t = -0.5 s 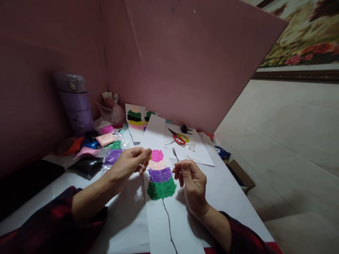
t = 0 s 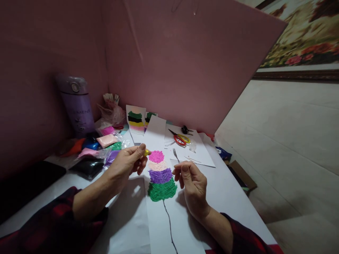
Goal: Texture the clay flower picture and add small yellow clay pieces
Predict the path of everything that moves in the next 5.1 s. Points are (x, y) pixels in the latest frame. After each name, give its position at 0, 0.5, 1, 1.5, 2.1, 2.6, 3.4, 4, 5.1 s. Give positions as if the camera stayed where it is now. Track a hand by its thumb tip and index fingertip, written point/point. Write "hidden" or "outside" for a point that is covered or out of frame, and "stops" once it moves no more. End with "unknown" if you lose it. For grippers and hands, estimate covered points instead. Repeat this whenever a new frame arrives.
small yellow clay piece: (147, 152) (151, 159) (151, 160) (149, 159) (146, 157) (145, 157) (145, 152) (147, 154) (148, 159)
left hand: (150, 146)/(147, 155) (157, 161)/(155, 154) (157, 162)/(154, 156) (157, 161)/(152, 155) (155, 157)/(149, 155) (156, 159)/(149, 153) (149, 144)/(148, 156) (149, 145)/(150, 157) (158, 160)/(150, 159)
right hand: (183, 166)/(175, 170) (182, 166)/(174, 171) (184, 166)/(175, 169) (169, 176)/(170, 182) (182, 170)/(172, 179) (184, 170)/(173, 178) (183, 171)/(173, 178) (183, 172)/(172, 181) (180, 171)/(171, 181)

